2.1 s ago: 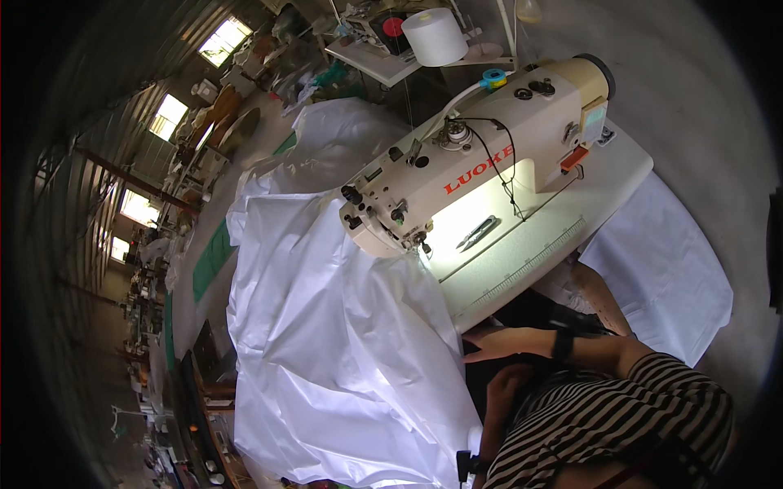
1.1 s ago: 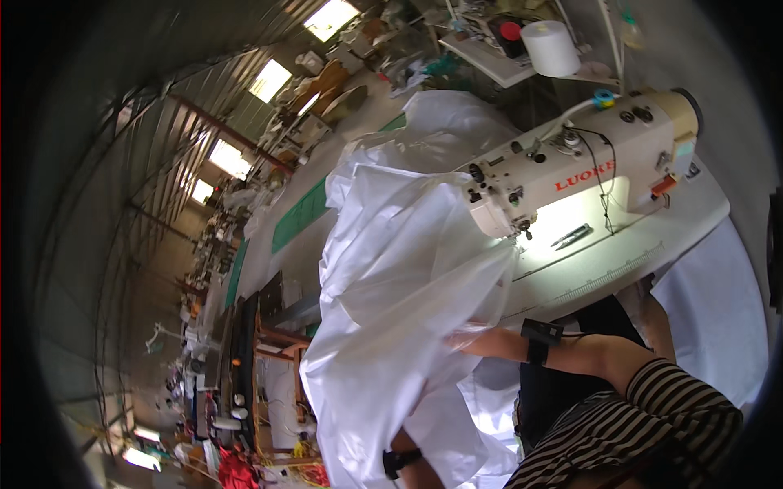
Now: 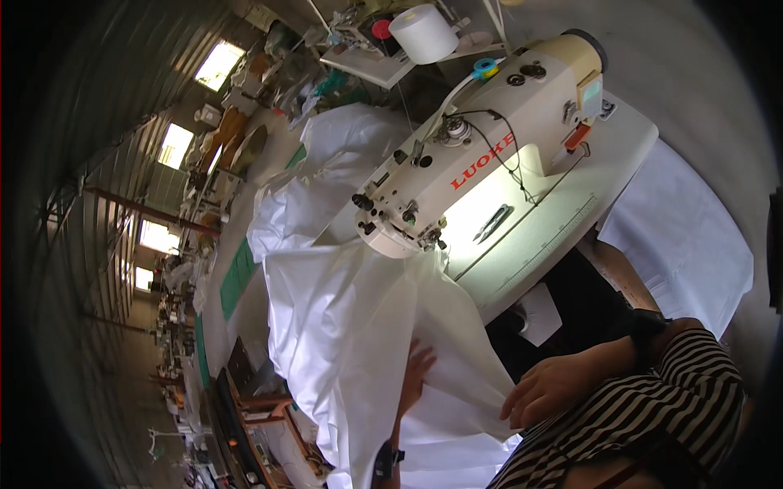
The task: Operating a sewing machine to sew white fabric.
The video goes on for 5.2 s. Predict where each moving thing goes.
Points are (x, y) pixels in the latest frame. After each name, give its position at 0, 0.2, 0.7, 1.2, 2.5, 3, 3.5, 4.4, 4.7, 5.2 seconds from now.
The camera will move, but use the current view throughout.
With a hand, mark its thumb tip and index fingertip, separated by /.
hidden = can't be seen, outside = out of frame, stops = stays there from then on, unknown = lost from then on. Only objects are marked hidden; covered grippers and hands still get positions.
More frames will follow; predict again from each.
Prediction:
large white fabric piece: (385, 355) (398, 357) (407, 367) (410, 373) (405, 375) (410, 375) (409, 372) (404, 366) stops
left hand: (416, 375)/(430, 361) (447, 407)/(452, 404) (468, 414)/(470, 413) (388, 409)/(379, 394) (445, 380)/(435, 375) (481, 374)/(479, 371) (497, 372)/(495, 362) (453, 280)/(448, 269) (451, 275)/(449, 265) (449, 271)/(448, 257)
right hand: (535, 424)/(526, 424) (568, 401)/(560, 400) (453, 247)/(456, 242) (560, 353)/(562, 344) (476, 357)/(467, 346) (508, 380)/(506, 380) (482, 338)/(473, 364) (496, 284)/(507, 280) (452, 242)/(455, 237) (460, 255)/(463, 247)

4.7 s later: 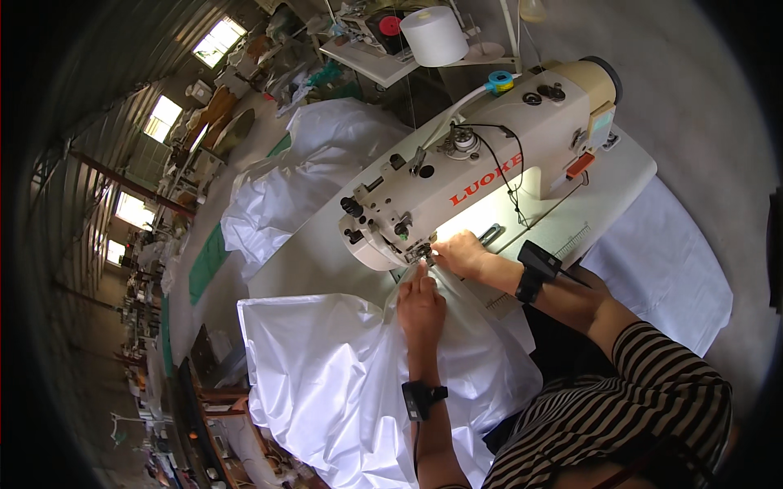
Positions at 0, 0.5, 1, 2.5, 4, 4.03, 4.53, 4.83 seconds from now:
left hand: (432, 291)/(430, 280) (430, 288)/(431, 272) (431, 287)/(429, 267) (434, 296)/(433, 278) (496, 378)/(481, 373) (492, 380)/(482, 377) (495, 395)/(495, 389) (499, 389)/(497, 387)
right hand: (435, 257)/(438, 252) (443, 272)/(447, 264) (462, 294)/(459, 280) (435, 274)/(435, 269) (528, 374)/(532, 365) (528, 376)/(532, 368) (519, 423)/(523, 415) (481, 353)/(465, 347)

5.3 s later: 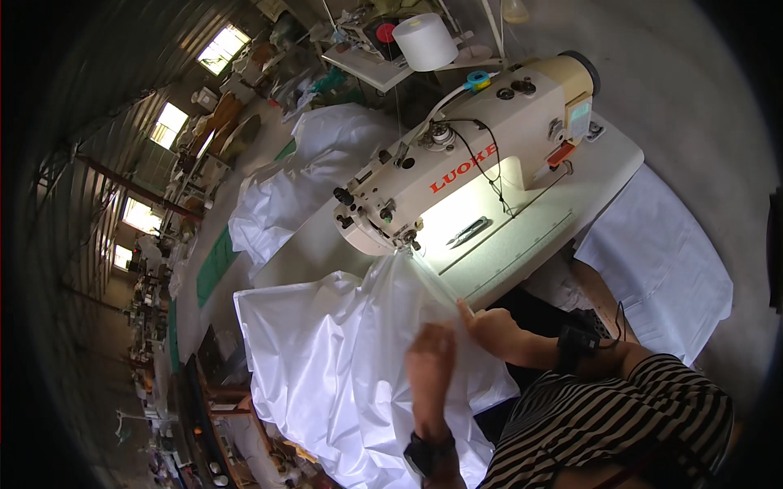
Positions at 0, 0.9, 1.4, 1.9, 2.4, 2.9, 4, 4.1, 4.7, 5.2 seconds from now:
large white fabric piece: (365, 367) (342, 353) (359, 361) (343, 371) (371, 363) (369, 376) (375, 373) (377, 374) (374, 375) (377, 381)
left hand: (447, 335)/(446, 331) (377, 250)/(369, 237) (439, 430)/(441, 418) (235, 410)/(217, 425) (319, 424)/(298, 422) (442, 412)/(424, 407) (479, 430)/(477, 426) (481, 428)/(480, 424) (461, 430)/(459, 428) (485, 425)/(486, 420)
right hand: (477, 324)/(462, 301) (443, 309)/(428, 289) (482, 370)/(478, 342) (451, 371)/(452, 360) (528, 374)/(529, 372) (493, 405)/(485, 405) (508, 454)/(499, 453) (509, 457)/(500, 455) (492, 385)/(497, 392) (517, 452)/(515, 445)

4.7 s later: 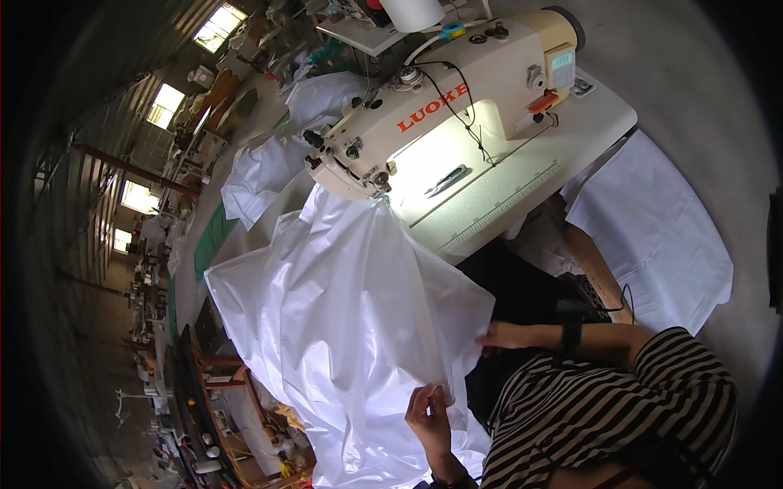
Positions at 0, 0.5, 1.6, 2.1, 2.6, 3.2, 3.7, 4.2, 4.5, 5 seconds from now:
large white fabric piece: (349, 328) (348, 332) (323, 303) (328, 302) (338, 315) (339, 316) (340, 313) (344, 315) (335, 319) (326, 313)
left hand: (435, 390)/(433, 388) (460, 386)/(461, 380) (440, 309)/(438, 309) (420, 288)/(418, 279) (445, 356)/(432, 351) (455, 377)/(446, 363) (468, 354)/(471, 354) (473, 351)/(467, 342) (478, 355)/(473, 349) (475, 358)/(474, 347)
right hand: (473, 345)/(480, 355) (495, 420)/(493, 411) (421, 262)/(417, 244) (416, 241)/(415, 222) (499, 336)/(507, 329) (478, 349)/(464, 347) (499, 386)/(484, 387) (504, 365)/(515, 356) (493, 370)/(494, 360) (440, 288)/(432, 261)

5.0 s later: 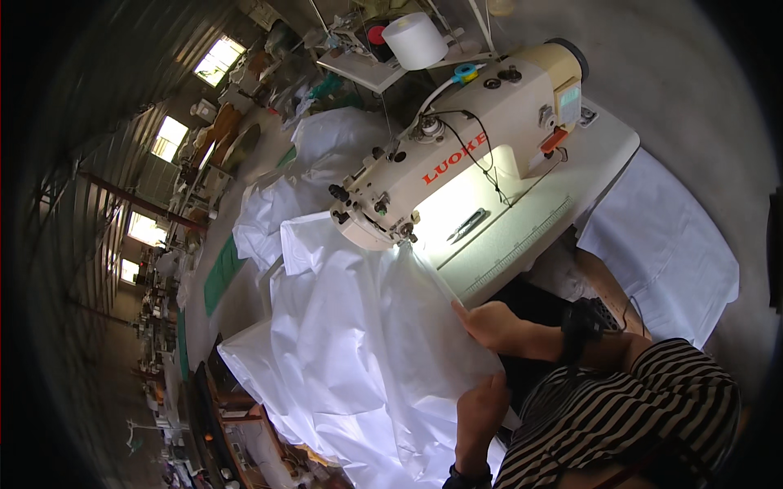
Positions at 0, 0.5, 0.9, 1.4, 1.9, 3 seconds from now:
large white fabric piece: (357, 357) (351, 350) (341, 350) stops
left hand: (504, 390)/(502, 381) (411, 342)/(394, 333) (351, 298)/(336, 290) (466, 345)/(447, 335) (472, 348)/(473, 329) (422, 299)/(418, 281)
right hand: (466, 327)/(457, 301) (463, 318)/(448, 290) (442, 292)/(429, 273) (444, 300)/(448, 280) (486, 327)/(495, 322) (466, 306)/(451, 284)

